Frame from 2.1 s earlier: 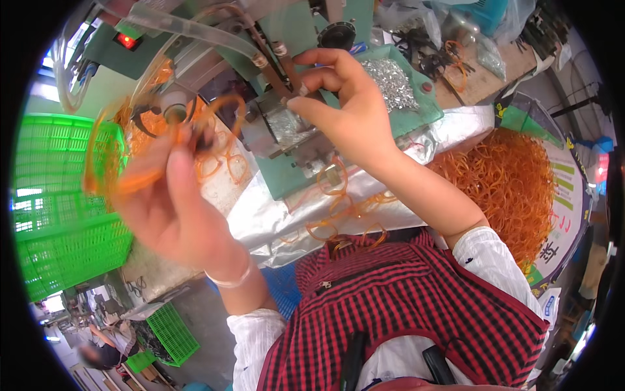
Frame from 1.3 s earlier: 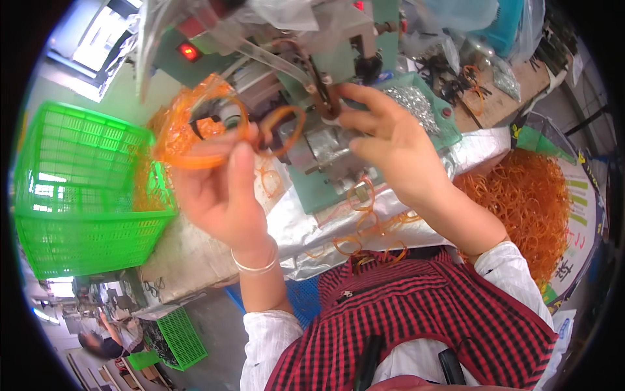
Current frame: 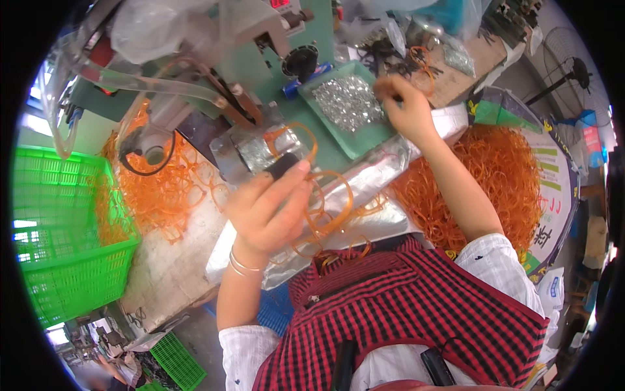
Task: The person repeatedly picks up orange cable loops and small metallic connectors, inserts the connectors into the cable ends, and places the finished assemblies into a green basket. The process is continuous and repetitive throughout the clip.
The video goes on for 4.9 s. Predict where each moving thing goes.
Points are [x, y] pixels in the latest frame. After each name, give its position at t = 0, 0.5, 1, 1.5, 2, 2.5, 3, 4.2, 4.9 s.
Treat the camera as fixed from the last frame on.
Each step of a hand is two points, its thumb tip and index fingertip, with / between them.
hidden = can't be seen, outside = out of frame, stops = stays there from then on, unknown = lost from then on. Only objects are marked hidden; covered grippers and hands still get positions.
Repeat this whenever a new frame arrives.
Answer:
orange eyeglass frame: hidden hidden hidden hidden [162, 207] [143, 180] [139, 153] [312, 180] [314, 178]
left hand: [300, 184]/[303, 185] [302, 202]/[298, 197] [174, 244]/[169, 241] [175, 185]/[187, 193] [158, 218]/[155, 203] [146, 193]/[140, 187] [144, 166]/[137, 160] [308, 183]/[311, 185] [201, 209]/[201, 205]
right hand: [388, 99]/[377, 88] [355, 94]/[357, 93] [371, 123]/[373, 121] [380, 121]/[378, 114] [274, 133]/[266, 97] [265, 136]/[267, 102] [266, 135]/[272, 89] [379, 95]/[366, 88] [369, 99]/[367, 93]

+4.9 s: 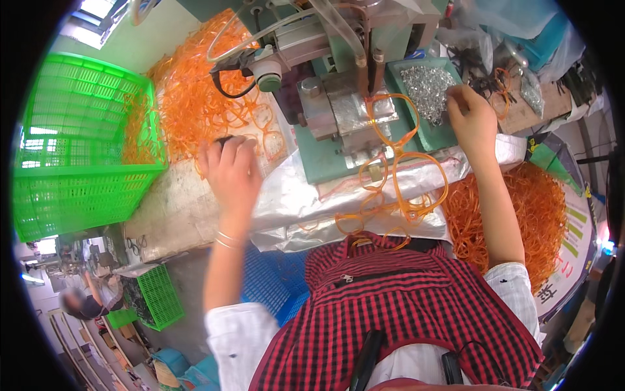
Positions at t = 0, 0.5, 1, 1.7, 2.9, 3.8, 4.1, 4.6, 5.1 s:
orange eyeglass frame: hidden hidden hidden [268, 104] [402, 151] [402, 151] [402, 151] hidden hidden
orange eyeglass frame: hidden hidden hidden hidden hidden hidden [232, 154] [256, 83] [247, 57]
left hand: [250, 151]/[252, 147] [158, 133]/[159, 133] [192, 119]/[193, 119] [250, 132]/[241, 117] [205, 149]/[199, 153] [208, 119]/[205, 119] [224, 143]/[225, 141] [256, 110]/[241, 95] [216, 76]/[218, 72]
right hand: [452, 99]/[451, 93] [440, 96]/[439, 89] [396, 87]/[394, 59] [389, 106]/[393, 60] [436, 94]/[435, 87] [401, 88]/[399, 58] [379, 87]/[382, 53] [378, 113]/[381, 61] [365, 94]/[364, 83]

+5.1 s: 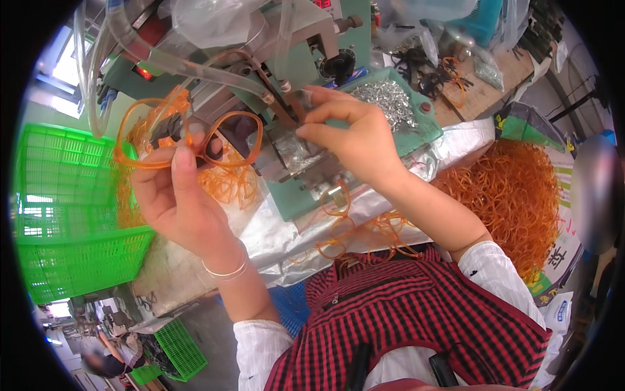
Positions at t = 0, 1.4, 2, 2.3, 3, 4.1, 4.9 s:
orange eyeglass frame: [190, 140] [344, 180] [344, 180] [344, 180] hidden hidden hidden
orange eyeglass frame: hidden hidden hidden [184, 217] [228, 195] [349, 179] [349, 179]
left hand: [174, 157]/[175, 153] [168, 225]/[163, 223] [177, 219]/[174, 220] [185, 225]/[184, 225] [228, 208]/[229, 205] [191, 210]/[179, 211] [182, 197]/[186, 197]
right hand: [305, 134]/[304, 123] [401, 107]/[394, 99] [411, 114]/[409, 105] [356, 128]/[348, 111] [341, 147]/[321, 105] [401, 103]/[397, 96] [393, 133]/[389, 123]

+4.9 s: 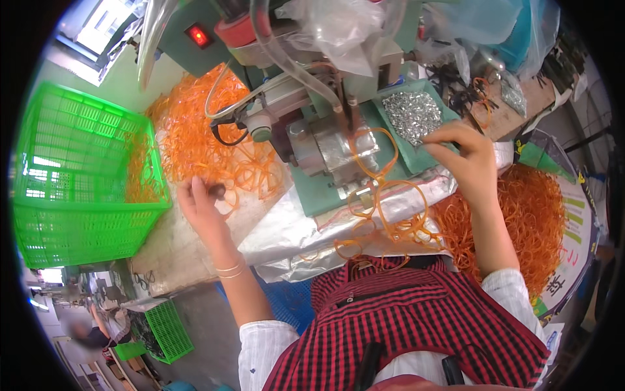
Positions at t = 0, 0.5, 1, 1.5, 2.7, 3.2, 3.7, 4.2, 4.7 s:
orange eyeglass frame: [217, 200] [217, 166] [363, 191] [384, 173] [384, 180] [382, 176] [382, 179] stops
bunch of orange eyeglass frames: [402, 230] [402, 230] [402, 230] [402, 230] [402, 230] [402, 230] [402, 230] [402, 230] [455, 210]
left hand: [199, 177]/[203, 179] [220, 166]/[207, 158] [354, 198]/[352, 194] [374, 184]/[376, 183] [375, 190]/[376, 187] [368, 177]/[369, 178] [363, 182]/[368, 181] [370, 188]/[364, 178] [481, 256]/[470, 235]
right hand: [427, 143]/[424, 133] [352, 128]/[350, 94] [428, 153]/[416, 137] [433, 147]/[433, 141] [428, 144]/[428, 140] [442, 134]/[438, 129] [449, 169]/[446, 164] [438, 108]/[436, 100] [461, 120]/[457, 114]

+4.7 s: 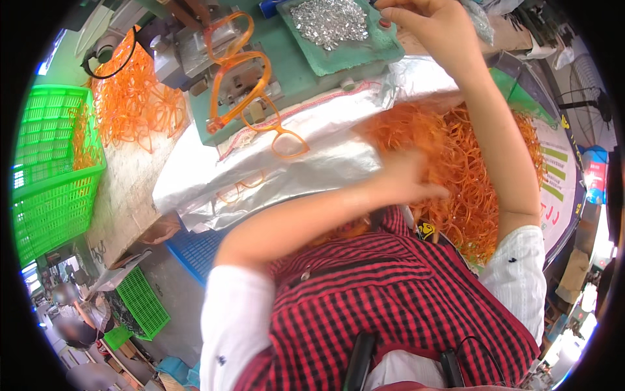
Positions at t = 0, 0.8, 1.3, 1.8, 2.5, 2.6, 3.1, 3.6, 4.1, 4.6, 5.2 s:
orange eyeglass frame: hidden hidden [66, 64] [71, 38] [250, 69] [247, 68] [250, 66] [250, 66] [250, 66] [250, 66] hidden
orange eyeglass frame: hidden hidden hidden hidden hidden hidden hidden hidden [135, 136] [83, 93] [75, 88]
left hand: [438, 196]/[424, 170] [141, 143]/[141, 139] [63, 96]/[62, 80] [74, 49]/[67, 54] [250, 86]/[241, 79] [250, 85]/[240, 76] [280, 126]/[246, 103] [144, 148]/[141, 133] [131, 122]/[132, 127] [79, 103]/[72, 99] [73, 89]/[65, 86]
right hand: [389, 14]/[386, 10] [263, 10]/outside [222, 31]/outside [221, 25]/outside [371, 21]/[360, 7] [371, 23]/[365, 8] [355, 44]/[357, 41] [347, 34]/[346, 27] [337, 40]/[333, 31] [225, 25]/outside [223, 25]/outside

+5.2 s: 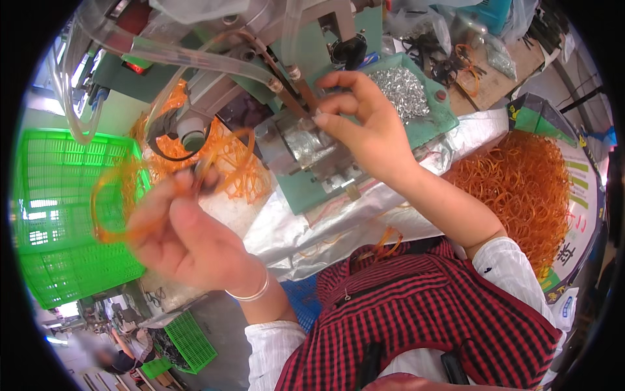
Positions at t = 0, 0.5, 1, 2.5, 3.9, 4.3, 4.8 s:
orange eyeglass frame: [176, 184] [265, 193] [365, 172] [365, 171] hidden hidden hidden
orange eyeglass frame: hidden hidden hidden [213, 210] [370, 166] [377, 169] [377, 169]
left hand: [176, 187]/[162, 182] [277, 190]/[269, 189] [351, 177]/[355, 183] [191, 192]/[194, 192] [359, 183]/[359, 183] [195, 211]/[188, 206] [233, 199]/[233, 195]
right hand: [321, 119]/[324, 88] [343, 138]/[330, 82] [416, 124]/[417, 118] [353, 113]/[347, 82] [412, 121]/[415, 117] [413, 105]/[410, 96] [452, 130]/[451, 121]

